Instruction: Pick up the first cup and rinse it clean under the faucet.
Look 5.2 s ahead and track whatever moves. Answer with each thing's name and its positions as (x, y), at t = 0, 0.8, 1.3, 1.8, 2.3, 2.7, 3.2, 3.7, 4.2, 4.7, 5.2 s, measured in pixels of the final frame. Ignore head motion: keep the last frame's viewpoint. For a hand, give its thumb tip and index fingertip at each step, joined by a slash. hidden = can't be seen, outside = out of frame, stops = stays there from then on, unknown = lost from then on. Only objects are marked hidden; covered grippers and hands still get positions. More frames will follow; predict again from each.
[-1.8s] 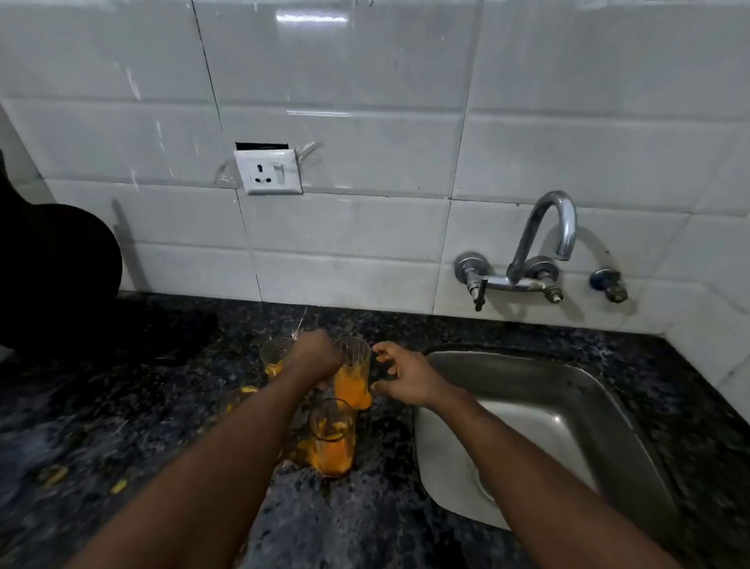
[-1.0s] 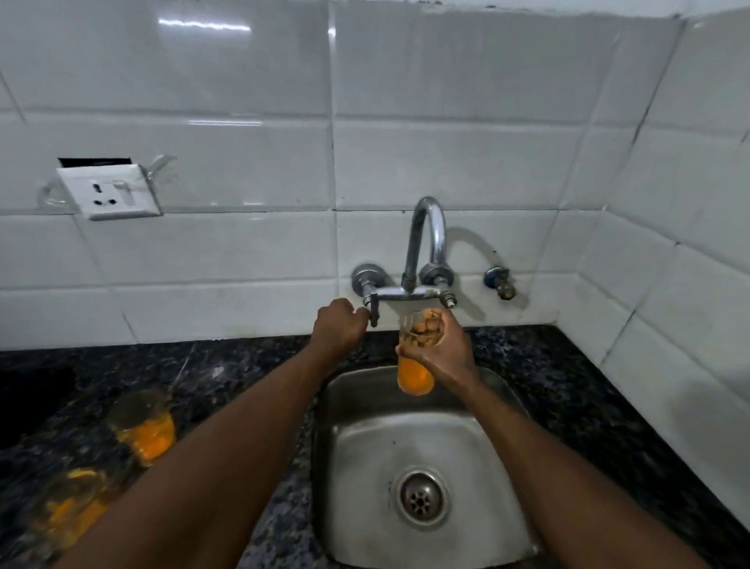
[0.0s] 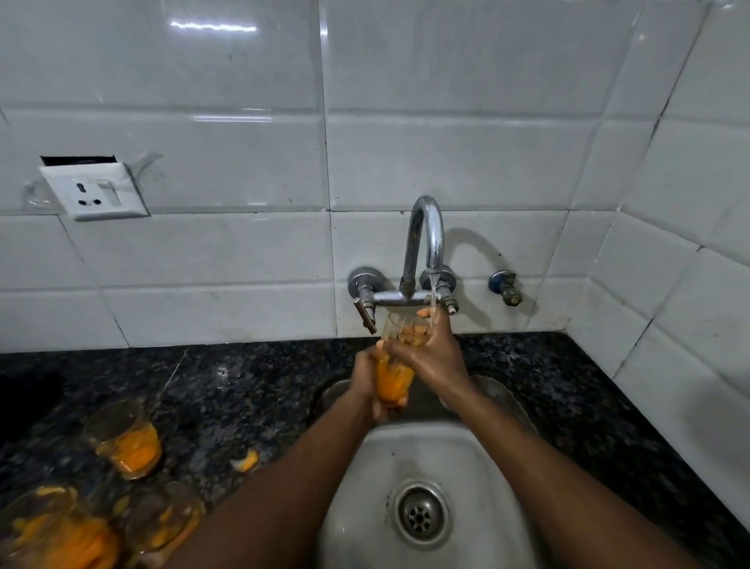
left hand: (382, 347)/(409, 366) (378, 345)/(390, 365) (376, 327)/(384, 340) (365, 332)/(377, 351) (361, 345)/(370, 359) (366, 350)/(375, 369) (367, 330)/(377, 340) (370, 328)/(376, 351) (370, 326)/(375, 340) (361, 318)/(370, 333) (359, 313)/(370, 330)
right hand: (380, 346)/(412, 312) (403, 321)/(410, 349) (407, 308)/(411, 339) (392, 334)/(394, 343) (417, 397)/(381, 382) (429, 398)/(393, 380) (426, 396)/(399, 379) (424, 395)/(401, 379) (415, 390)/(380, 364) (411, 390)/(384, 372) (409, 386)/(383, 362)

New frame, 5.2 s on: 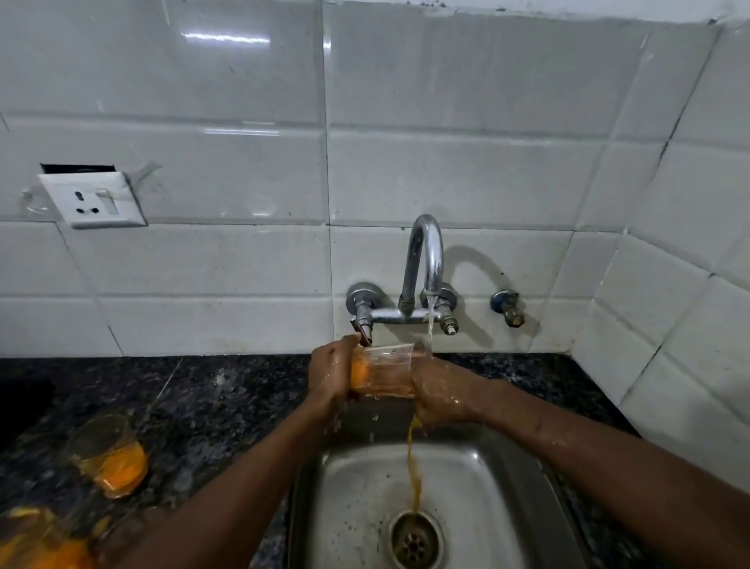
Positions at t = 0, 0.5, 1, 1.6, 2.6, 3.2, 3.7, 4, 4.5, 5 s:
left hand: (355, 333)/(365, 350) (366, 329)/(368, 340) (360, 327)/(364, 344) (359, 332)/(364, 345) (364, 326)/(366, 336) (364, 333)/(370, 357) (382, 328)/(372, 349) (369, 347)/(364, 370) (370, 331)/(377, 359) (364, 339)/(371, 366)
right hand: (404, 411)/(378, 384) (396, 403)/(366, 360) (387, 387)/(374, 367) (403, 394)/(376, 365) (404, 391)/(375, 368) (411, 396)/(381, 373) (404, 341)/(384, 353) (395, 345)/(392, 372) (404, 336)/(399, 357) (404, 331)/(406, 362)

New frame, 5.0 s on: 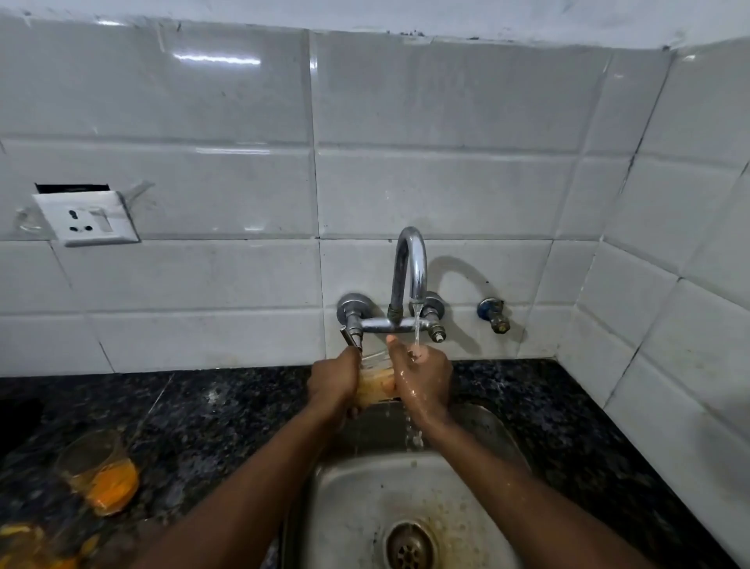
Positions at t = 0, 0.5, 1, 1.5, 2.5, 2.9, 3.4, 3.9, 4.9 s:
clear ribbed drinking glass: (377, 379) (386, 377) (382, 384) (397, 385) (380, 375) (387, 372) (393, 370) (399, 376) (392, 377)
left hand: (354, 347)/(361, 373) (367, 342)/(365, 356) (365, 360)/(388, 377) (388, 334)/(382, 341) (366, 340)/(373, 364) (372, 337)/(378, 361) (395, 338)/(397, 340) (395, 336)/(392, 361) (367, 350)/(378, 367)
right hand: (392, 339)/(394, 368) (402, 339)/(396, 360) (375, 343)/(385, 363) (411, 357)/(403, 370) (388, 397)/(386, 348) (393, 396)/(386, 343) (397, 409)/(386, 370) (391, 410)/(391, 366) (397, 339)/(403, 348)

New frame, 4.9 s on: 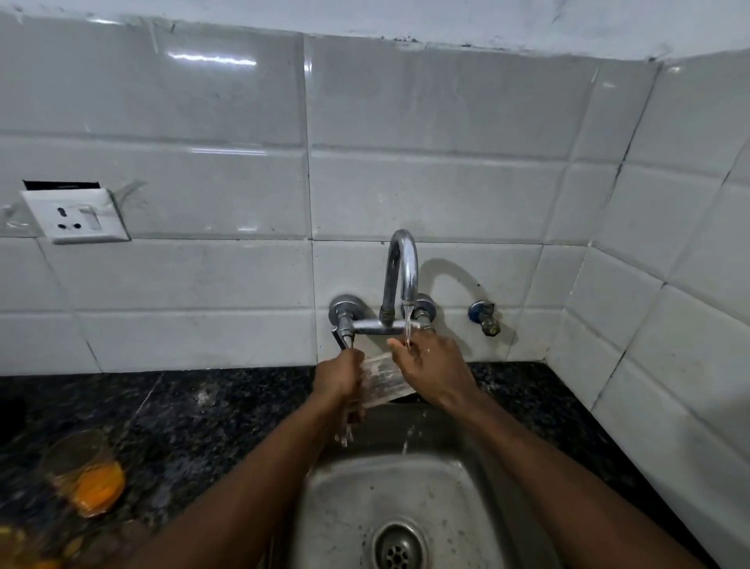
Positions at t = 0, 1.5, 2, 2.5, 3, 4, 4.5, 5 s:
clear ribbed drinking glass: (383, 379) (402, 385) (388, 369) (398, 370) (399, 377) (376, 361) (396, 365) (398, 392)
left hand: (358, 352)/(369, 369) (351, 320)/(381, 352) (362, 343)/(373, 370) (345, 373)/(354, 391) (388, 328)/(385, 332) (349, 345)/(361, 359) (345, 374)/(367, 399) (367, 390)/(386, 412)
right hand: (388, 341)/(394, 351) (366, 383)/(398, 325) (384, 328)/(393, 350) (373, 349)/(391, 363) (409, 354)/(395, 364) (380, 324)/(385, 354) (367, 337)/(384, 352) (369, 360)/(393, 371)

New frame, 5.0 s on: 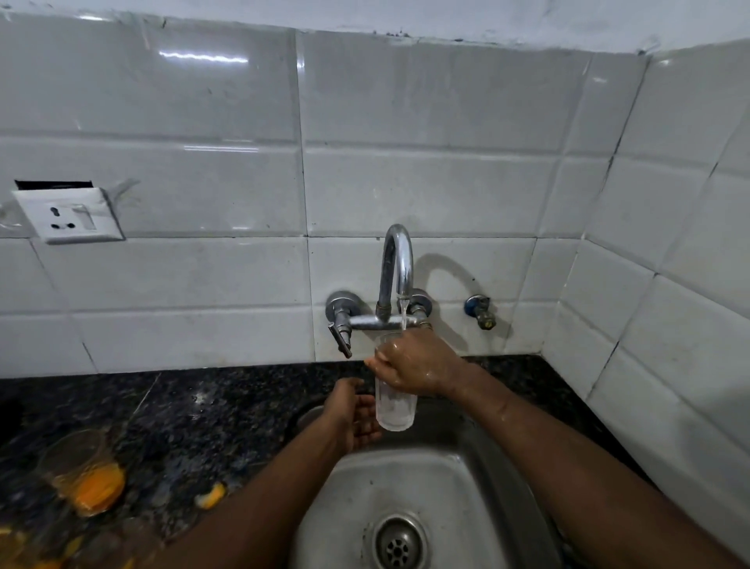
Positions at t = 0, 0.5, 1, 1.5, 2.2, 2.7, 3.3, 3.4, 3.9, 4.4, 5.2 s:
clear ribbed drinking glass: (396, 385) (391, 383) (361, 372) (364, 385) (369, 376) (367, 387) (364, 377) (372, 381) stops
left hand: (365, 384)/(384, 405) (398, 326)/(391, 340) (344, 345)/(352, 357) (352, 356)/(357, 369) (341, 342)/(346, 361) (342, 361)/(349, 375) (351, 341)/(367, 375) (349, 346)/(355, 363) (354, 353)/(367, 386) (348, 376)/(361, 391) (345, 368)/(378, 384)
right hand: (366, 354)/(390, 364) (400, 354)/(382, 372) (377, 394)/(356, 367) (396, 414)/(373, 403) (391, 414)/(352, 386) (387, 416)/(351, 392) (394, 407)/(341, 381) (385, 409)/(337, 378) (396, 403)/(354, 385) (406, 408)/(360, 395) (353, 359)/(370, 372)

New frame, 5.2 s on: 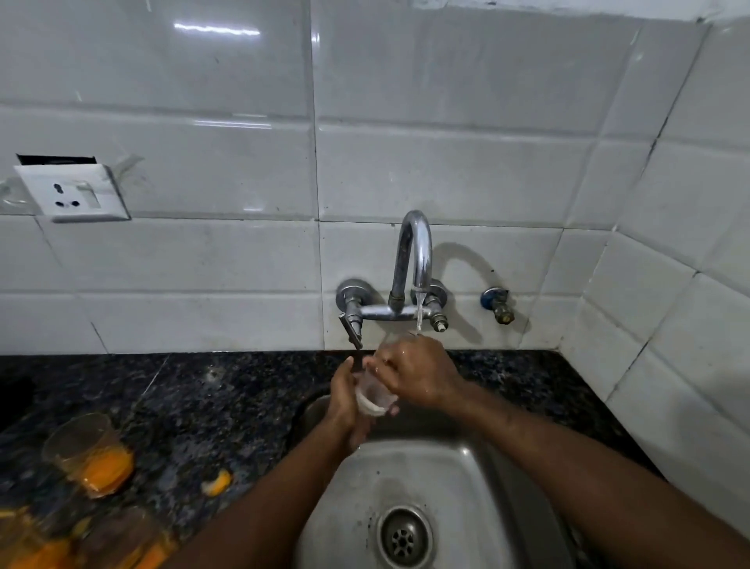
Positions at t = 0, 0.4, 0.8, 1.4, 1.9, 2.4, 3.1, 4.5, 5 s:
clear ribbed drinking glass: (382, 381) (399, 387) (394, 388) (386, 390) (412, 394) (411, 360) (393, 418) (170, 340) outside
left hand: (354, 360)/(388, 378) (378, 377)/(413, 400) (440, 352)/(432, 342) (365, 361)/(378, 395) (352, 337)/(345, 351) (354, 331)/(350, 336) (385, 352)/(364, 368) (63, 390)/(49, 405) outside
right hand: (364, 353)/(380, 366) (387, 353)/(404, 374) (421, 392)/(394, 400) (389, 344)/(395, 363) (383, 369)/(401, 379) (387, 346)/(410, 358) (408, 405)/(404, 417) (131, 346)/(178, 308) outside

